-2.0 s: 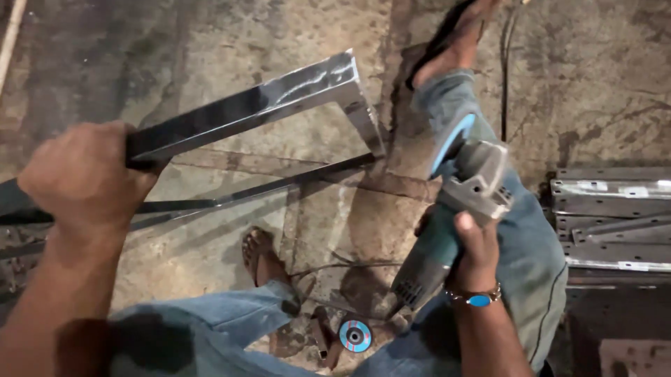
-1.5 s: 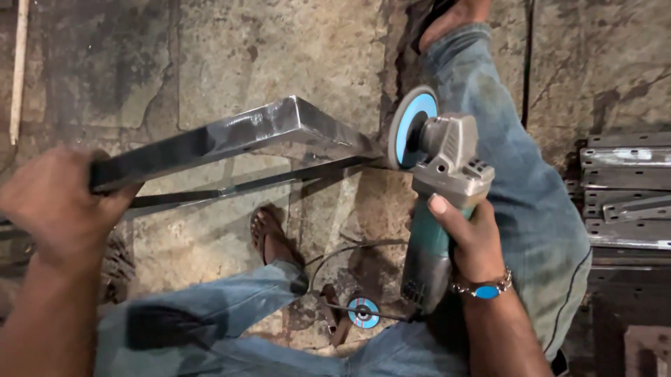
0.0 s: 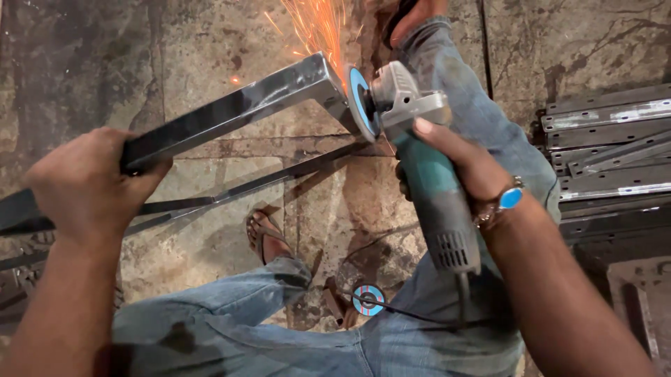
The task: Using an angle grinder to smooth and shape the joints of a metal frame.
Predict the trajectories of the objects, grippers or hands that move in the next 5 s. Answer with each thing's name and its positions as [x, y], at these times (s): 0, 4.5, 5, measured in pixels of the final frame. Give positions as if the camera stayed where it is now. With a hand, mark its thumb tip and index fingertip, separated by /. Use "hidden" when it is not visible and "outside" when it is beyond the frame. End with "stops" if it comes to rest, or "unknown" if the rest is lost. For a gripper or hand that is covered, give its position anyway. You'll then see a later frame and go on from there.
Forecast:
dark rectangular metal frame: [183, 131] [194, 63] [195, 60]
teal angle grinder with blue disc: [417, 147] [385, 134] [384, 134]
left hand: [162, 148]/[133, 150] [163, 91]/[140, 78] [161, 92]/[131, 77]
right hand: [424, 124]/[405, 148] [354, 163]/[384, 139] [353, 162]/[386, 136]

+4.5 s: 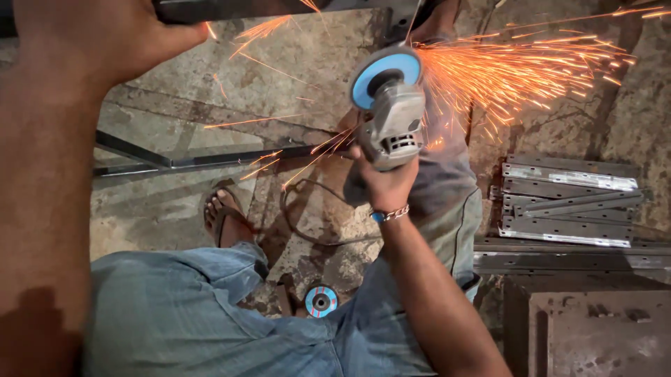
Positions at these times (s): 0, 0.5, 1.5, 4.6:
left hand: [180, 30]/[157, 9] [175, 31]/[144, 5] [171, 32]/outside [168, 28]/[133, 2]

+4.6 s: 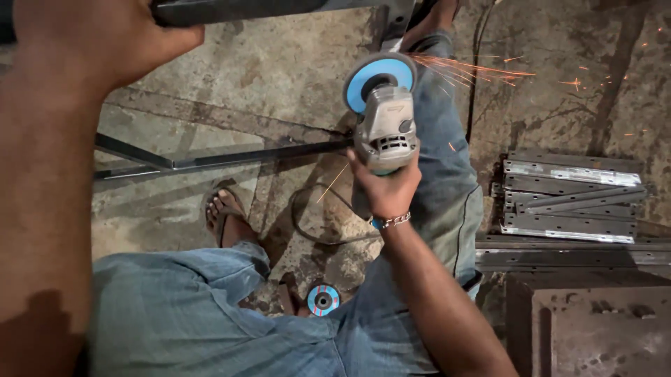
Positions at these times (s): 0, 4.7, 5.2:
teal angle grinder with blue disc: [386, 128] [392, 117] [390, 112]
right hand: [351, 154]/[393, 133] [357, 146]/[401, 125] [354, 141]/[399, 119]

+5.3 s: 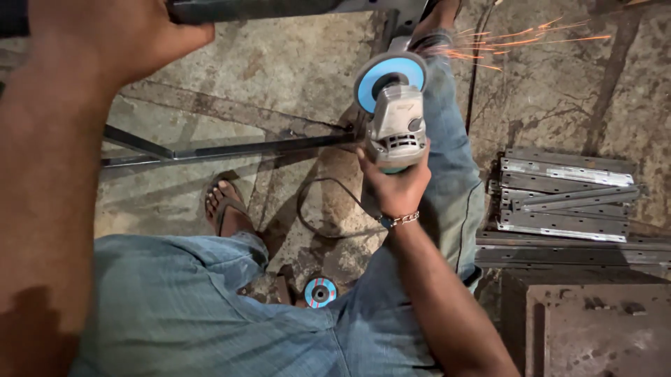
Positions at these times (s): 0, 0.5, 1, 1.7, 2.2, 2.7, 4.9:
dark rectangular metal frame: [231, 8] [227, 4] [224, 9] [223, 10] [226, 9] hidden [246, 1]
right hand: [361, 153]/[404, 133] [354, 148]/[398, 130] [357, 146]/[405, 122] [355, 149]/[400, 127] [348, 148]/[391, 129] [358, 142]/[397, 126] [368, 143]/[393, 135]

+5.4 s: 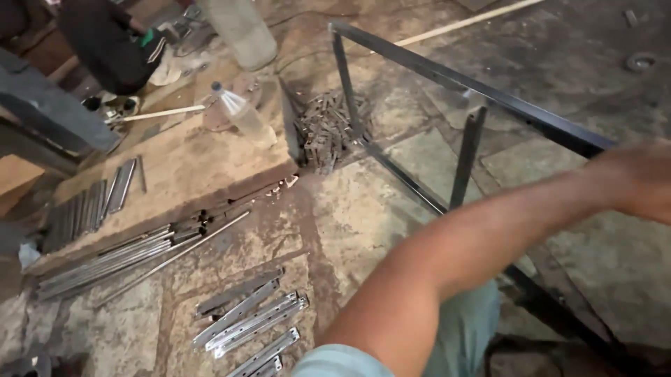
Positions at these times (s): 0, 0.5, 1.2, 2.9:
dark rectangular metal frame: [482, 96] [506, 108] outside [571, 121]
left hand: outside [648, 208]/[657, 183] outside outside
right hand: [586, 338]/[611, 342] outside outside outside

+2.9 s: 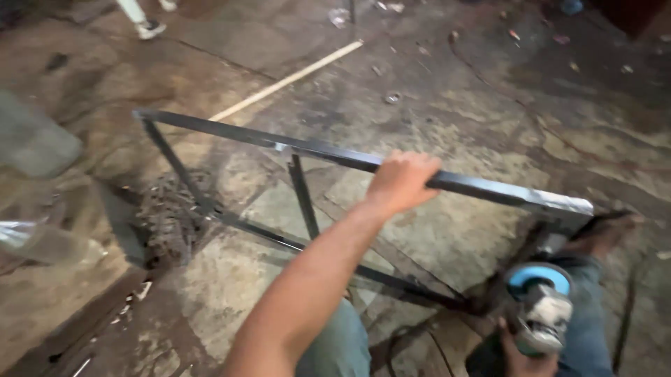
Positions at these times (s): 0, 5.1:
teal angle grinder with blue disc: [537, 319] [554, 348]
right hand: [504, 332]/[532, 322] [521, 339]/[549, 342]

